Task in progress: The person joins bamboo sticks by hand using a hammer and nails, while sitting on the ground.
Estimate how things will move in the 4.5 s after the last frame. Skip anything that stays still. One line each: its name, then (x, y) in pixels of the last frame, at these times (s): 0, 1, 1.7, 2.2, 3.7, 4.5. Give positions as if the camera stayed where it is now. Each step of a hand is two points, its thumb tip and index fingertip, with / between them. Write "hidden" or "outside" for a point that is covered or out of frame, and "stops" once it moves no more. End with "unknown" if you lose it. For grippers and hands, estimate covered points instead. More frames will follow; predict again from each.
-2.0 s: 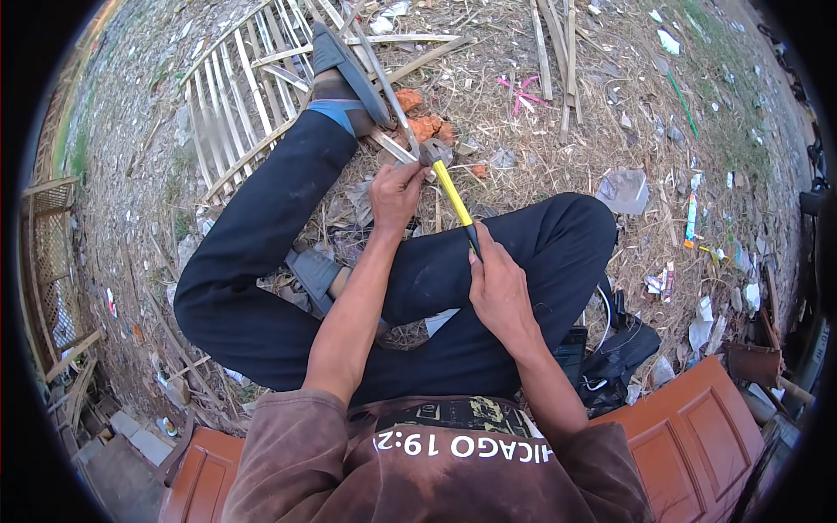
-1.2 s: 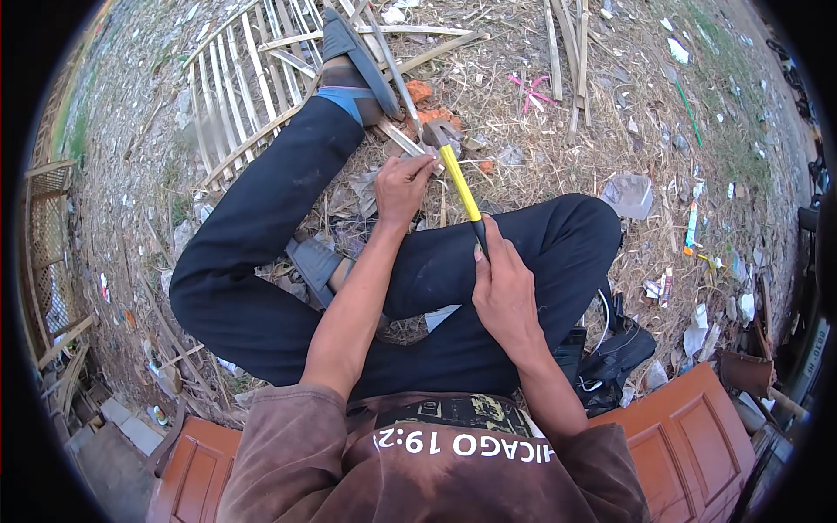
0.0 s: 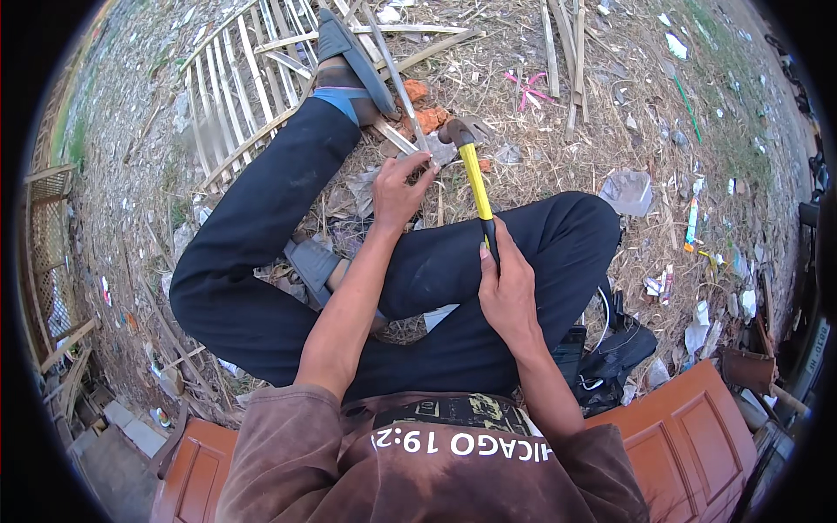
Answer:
claw hammer with yellow and black handle: (477, 184) (463, 194) (481, 180) (471, 176) (473, 202) (475, 201)
left hand: (433, 169)/(425, 152) (435, 176)/(428, 145) (439, 181)/(422, 135) (433, 177)/(421, 133) (437, 174)/(428, 147) (435, 173)/(428, 145)
right hand: (488, 250)/(499, 216) (482, 254)/(488, 219) (493, 248)/(504, 213) (486, 245)/(496, 206) (485, 262)/(495, 231) (486, 263)/(493, 234)

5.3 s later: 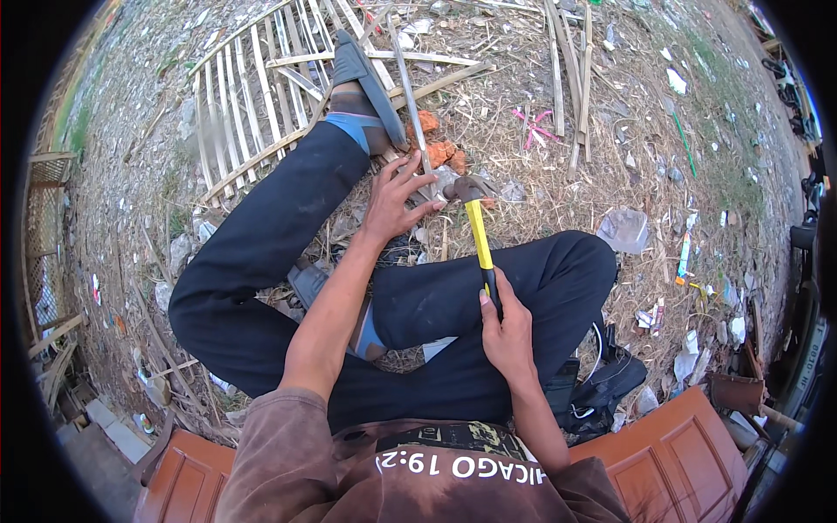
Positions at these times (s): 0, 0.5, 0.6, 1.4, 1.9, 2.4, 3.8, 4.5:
claw hammer with yellow and black handle: (480, 238) (480, 237) (480, 238) (479, 238) (476, 110) (501, 127) (500, 129) (510, 127)
right hand: (487, 297)/(495, 270) (486, 296)/(495, 270) (486, 296)/(494, 270) (486, 296)/(494, 270) (482, 147)/(490, 140) (428, 116)/(441, 111) (496, 183)/(506, 177) (510, 167)/(510, 166)

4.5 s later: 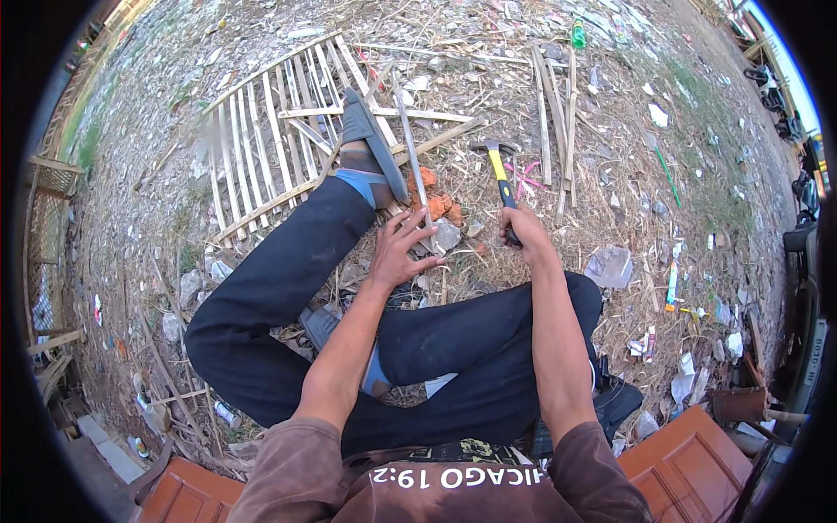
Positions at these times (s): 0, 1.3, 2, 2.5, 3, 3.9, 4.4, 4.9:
claw hammer with yellow and black handle: (501, 178) (464, 284) (471, 278) (489, 260) (479, 266) (520, 250) (473, 271) (490, 257)
right hand: (502, 217)/(502, 215) (483, 348)/(490, 323) (484, 343)/(492, 320) (492, 337)/(502, 312) (488, 338)/(497, 316) (501, 333)/(509, 312) (483, 333)/(490, 315) (491, 318)/(491, 307)

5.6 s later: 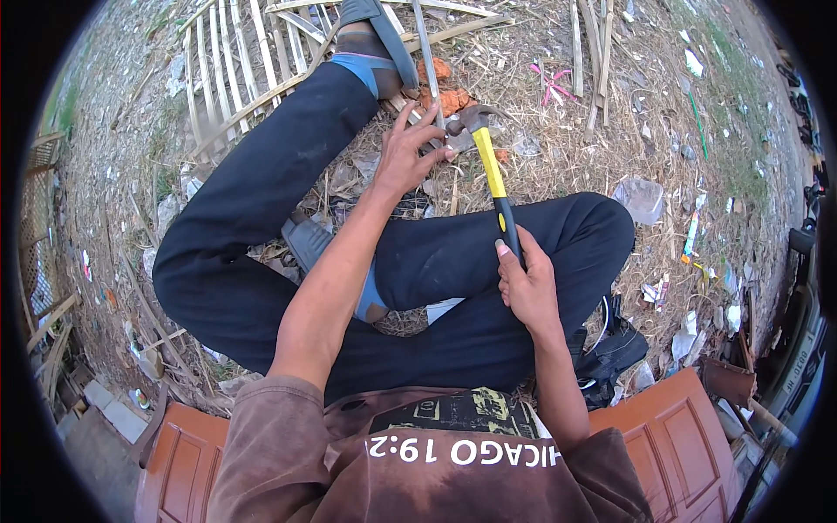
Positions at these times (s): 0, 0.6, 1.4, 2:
claw hammer with yellow and black handle: (493, 173) (490, 174) (496, 165) (529, 166)
left hand: (449, 156)/(438, 140) (453, 156)/(441, 143) (453, 155)/(443, 144) (451, 165)/(447, 125)
right hand: (500, 248)/(501, 232) (502, 253)/(512, 233) (504, 244)/(511, 226) (515, 238)/(512, 225)

